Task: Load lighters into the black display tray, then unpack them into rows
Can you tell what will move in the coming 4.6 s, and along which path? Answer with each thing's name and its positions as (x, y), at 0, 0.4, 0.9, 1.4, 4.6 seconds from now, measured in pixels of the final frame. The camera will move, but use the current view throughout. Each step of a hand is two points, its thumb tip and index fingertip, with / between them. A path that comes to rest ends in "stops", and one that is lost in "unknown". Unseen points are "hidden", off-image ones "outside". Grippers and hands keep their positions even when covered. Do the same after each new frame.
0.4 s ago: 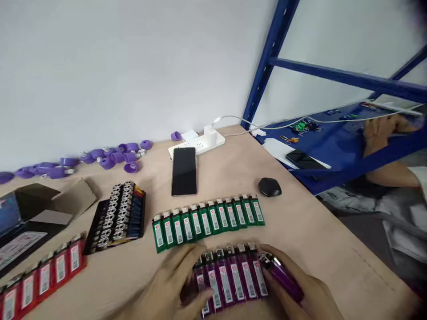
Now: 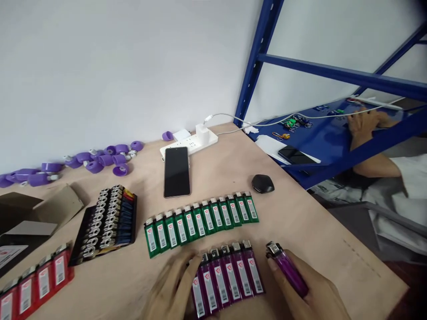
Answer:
purple lighter: (288, 269) (289, 268) (275, 261) (284, 270) hidden
left hand: (209, 305)/(203, 254) (207, 303)/(202, 254) (207, 307)/(201, 257) (207, 304)/(202, 254) (72, 292)/(52, 231)
right hand: (271, 260)/(268, 265) (272, 258)/(269, 263) (264, 253)/(256, 242) (271, 260)/(262, 247) unknown

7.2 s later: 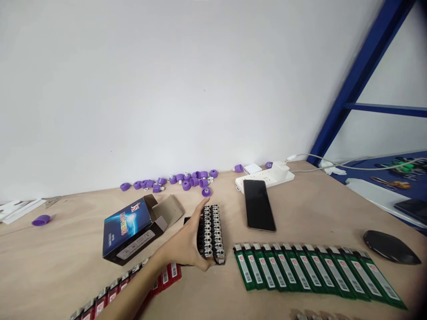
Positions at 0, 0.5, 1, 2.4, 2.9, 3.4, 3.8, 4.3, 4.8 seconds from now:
bunch of yellow lighters: (207, 232) (205, 230) (209, 236) hidden (167, 271) outside outside outside outside

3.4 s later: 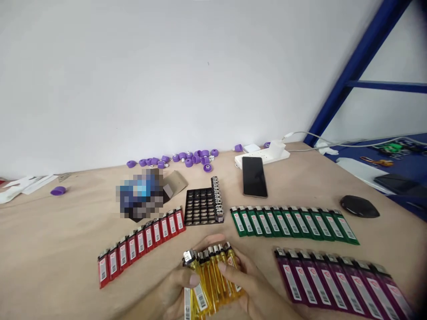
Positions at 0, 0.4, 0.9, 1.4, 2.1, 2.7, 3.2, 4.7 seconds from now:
bunch of yellow lighters: (211, 280) (207, 280) (204, 272) (205, 271) (203, 276) (201, 265) (201, 265) (202, 279)
yellow lighter: hidden hidden (243, 263) (237, 264) (234, 272) (234, 272) (247, 262) (249, 270)
yellow lighter: hidden hidden hidden hidden (221, 280) (236, 264) (237, 267) (237, 267)
left hand: (207, 280)/(231, 254) (208, 273)/(222, 248) (209, 259)/(218, 250) (205, 254)/(218, 247) (209, 278)/(215, 245) (208, 269)/(216, 250) (209, 270)/(217, 250) (219, 283)/(221, 250)
right hand: (219, 259)/(208, 244) (216, 270)/(215, 255) (237, 254)/(233, 249) (239, 258)/(231, 251) (222, 300)/(215, 244) (261, 281)/(235, 240) (260, 285)/(236, 239) (225, 290)/(208, 271)

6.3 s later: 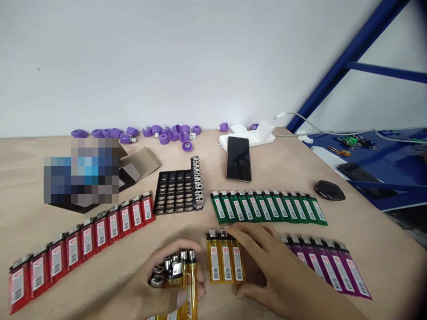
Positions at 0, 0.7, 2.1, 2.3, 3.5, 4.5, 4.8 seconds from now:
bunch of yellow lighters: (177, 284) (175, 289) (158, 296) (141, 293) (142, 294) (145, 311) (138, 304)
yellow lighter: hidden hidden (201, 266) (199, 261) (201, 260) (199, 256) (199, 256)
yellow lighter: hidden hidden hidden hidden hidden (175, 317) (187, 284)
left hand: (193, 292)/(203, 249) (190, 296)/(203, 250) (175, 290)/(185, 237) (159, 277)/(169, 238) (162, 276)/(172, 240) outside/(185, 250) (161, 289)/(169, 252)
right hand: (245, 284)/(223, 228) (245, 282)/(224, 230) (212, 280)/(193, 228) (210, 272)/(189, 230) (214, 275)/(194, 234) (192, 305)/(167, 278) (191, 310)/(187, 234)

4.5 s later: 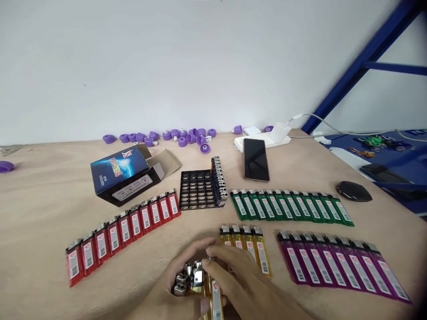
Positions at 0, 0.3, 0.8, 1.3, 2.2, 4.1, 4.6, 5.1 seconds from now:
bunch of yellow lighters: (190, 286) (181, 282) (171, 276) (173, 273) (181, 277) (187, 259) (189, 258) (216, 305)
yellow lighter: (216, 295) (224, 267) (214, 256) (215, 254) (224, 242) stops
yellow lighter: hidden hidden hidden hidden (203, 282) (215, 249) (216, 244) (216, 244)
left hand: (215, 301)/(217, 240) (201, 270)/(201, 241) (192, 249)/(187, 240) (193, 250)/(188, 241) (203, 290)/(212, 236) (215, 242)/(202, 233) (217, 237)/(204, 229) (244, 298)/(232, 251)
right hand: (224, 292)/(202, 263) (224, 296)/(218, 224) (225, 273)/(204, 227) (224, 272)/(206, 225) (208, 287)/(195, 262) (303, 248)/(316, 203) unknown

